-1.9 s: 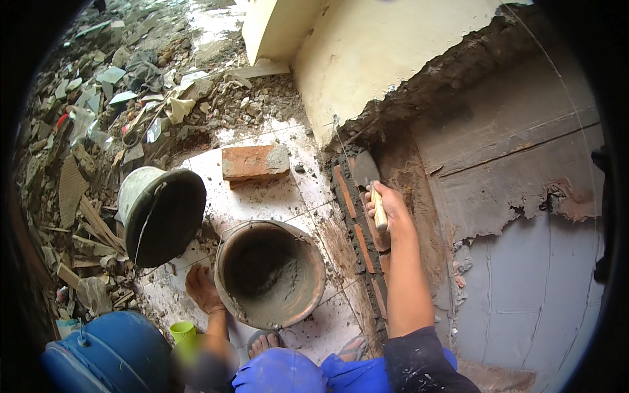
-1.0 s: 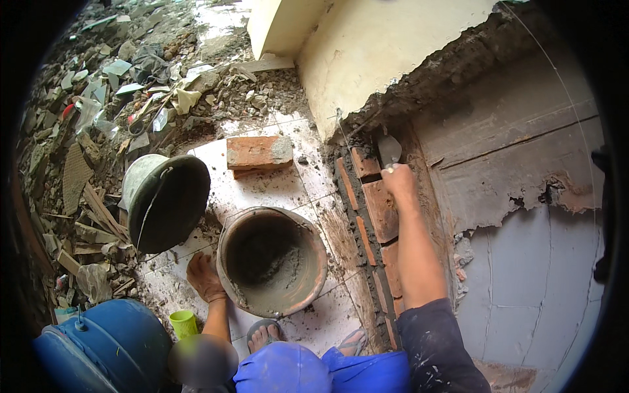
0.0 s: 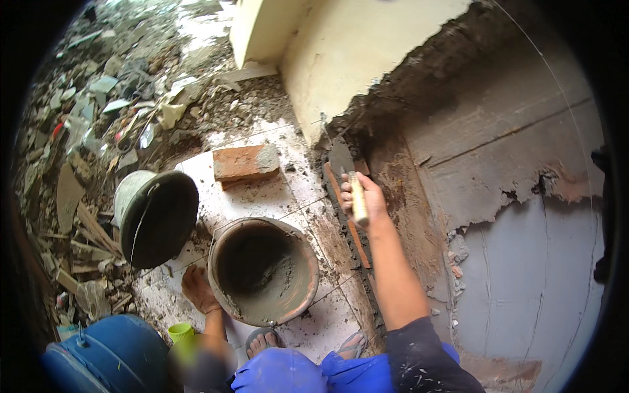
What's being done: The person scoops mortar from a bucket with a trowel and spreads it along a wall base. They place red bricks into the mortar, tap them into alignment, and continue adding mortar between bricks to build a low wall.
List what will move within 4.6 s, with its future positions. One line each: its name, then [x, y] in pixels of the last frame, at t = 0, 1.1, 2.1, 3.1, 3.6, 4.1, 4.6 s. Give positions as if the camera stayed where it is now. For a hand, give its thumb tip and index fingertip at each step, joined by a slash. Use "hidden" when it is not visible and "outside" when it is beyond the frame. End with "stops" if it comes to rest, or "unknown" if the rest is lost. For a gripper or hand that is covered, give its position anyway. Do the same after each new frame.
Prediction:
trowel with pale wooden handle: [347, 172] [362, 180] [379, 190] [335, 191] [338, 192] [309, 185] [317, 213]
left hand: [208, 273]/[201, 270] [207, 275]/[201, 273] [209, 273]/[201, 270] [210, 274]/[201, 270] [206, 271]/[200, 267] [197, 272]/[191, 265] [193, 272]/[186, 265]
right hand: [354, 173]/[342, 178] [374, 178]/[360, 181] [380, 193]/[372, 199] [326, 199]/[326, 203] [332, 207]/[335, 212] [296, 187]/[293, 194] [321, 215]/[314, 223]

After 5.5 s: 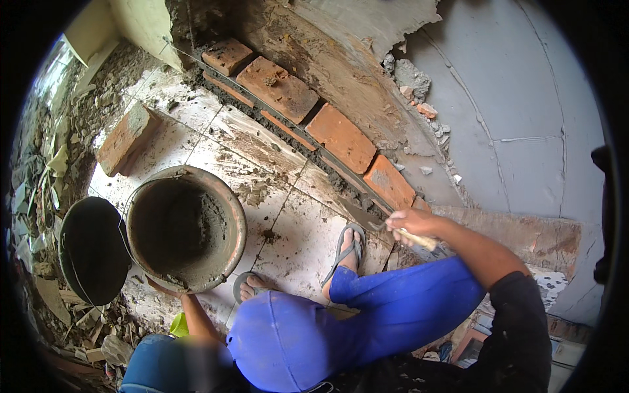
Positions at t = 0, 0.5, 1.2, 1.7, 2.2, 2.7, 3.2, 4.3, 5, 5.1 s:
trowel with pale wooden handle: [378, 225] [343, 218] [375, 237] [361, 212] [249, 67] [233, 173] [238, 205] hidden [405, 222] [427, 224]
brown mortar bucket: [186, 230] [186, 230] [186, 230] [186, 230] [186, 230] [222, 199] [232, 191] [242, 194] [215, 188] [214, 187]
left hand: [156, 266]/[151, 260] [172, 290]/[169, 285] [238, 308]/[258, 307] [126, 301]/[134, 283] [136, 267]/[135, 257] [184, 168]/[187, 158] [188, 163]/[190, 150] [212, 165]/[210, 152] [165, 155]/[170, 144] [163, 152]/[171, 142]
right hand: [388, 223]/[392, 233] [356, 229]/[356, 234] [385, 248]/[387, 244] [372, 226]/[372, 214] [271, 66]/[271, 80] [249, 189]/[252, 182] [264, 217]/[264, 214] [282, 196]/[282, 193] [422, 247]/[408, 247] [434, 246]/[419, 249]

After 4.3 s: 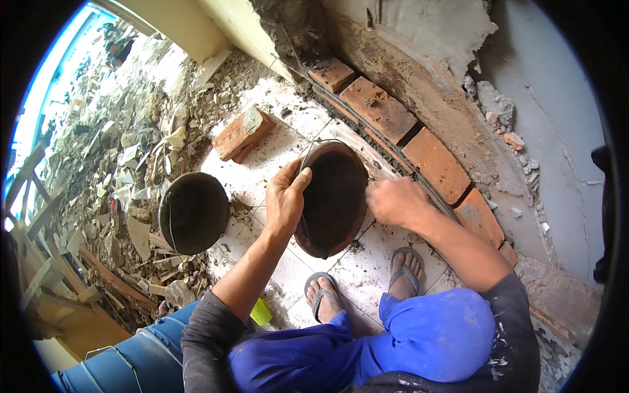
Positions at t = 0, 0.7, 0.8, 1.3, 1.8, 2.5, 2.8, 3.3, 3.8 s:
trowel with pale wooden handle: hidden [482, 266] [506, 274] [508, 294] [508, 287] [506, 284] [497, 270] stops
brown mortar bucket: [330, 199] [311, 190] [309, 189] [299, 190] [293, 190] [290, 190] stops
left hand: [308, 169]/[309, 158] [270, 153]/[277, 145] [269, 151]/[278, 144] [248, 161]/[256, 153] [242, 163]/[246, 156] [239, 166]/[242, 159] [237, 169]/[241, 162] stops
right hand: [370, 210]/[373, 208] [490, 297]/[479, 293] [505, 301]/[491, 299] [491, 309]/[490, 310] [485, 288]/[486, 293] [488, 289]/[493, 288] [485, 283]/[490, 285] [477, 270]/[474, 274] [482, 278]/[475, 279]

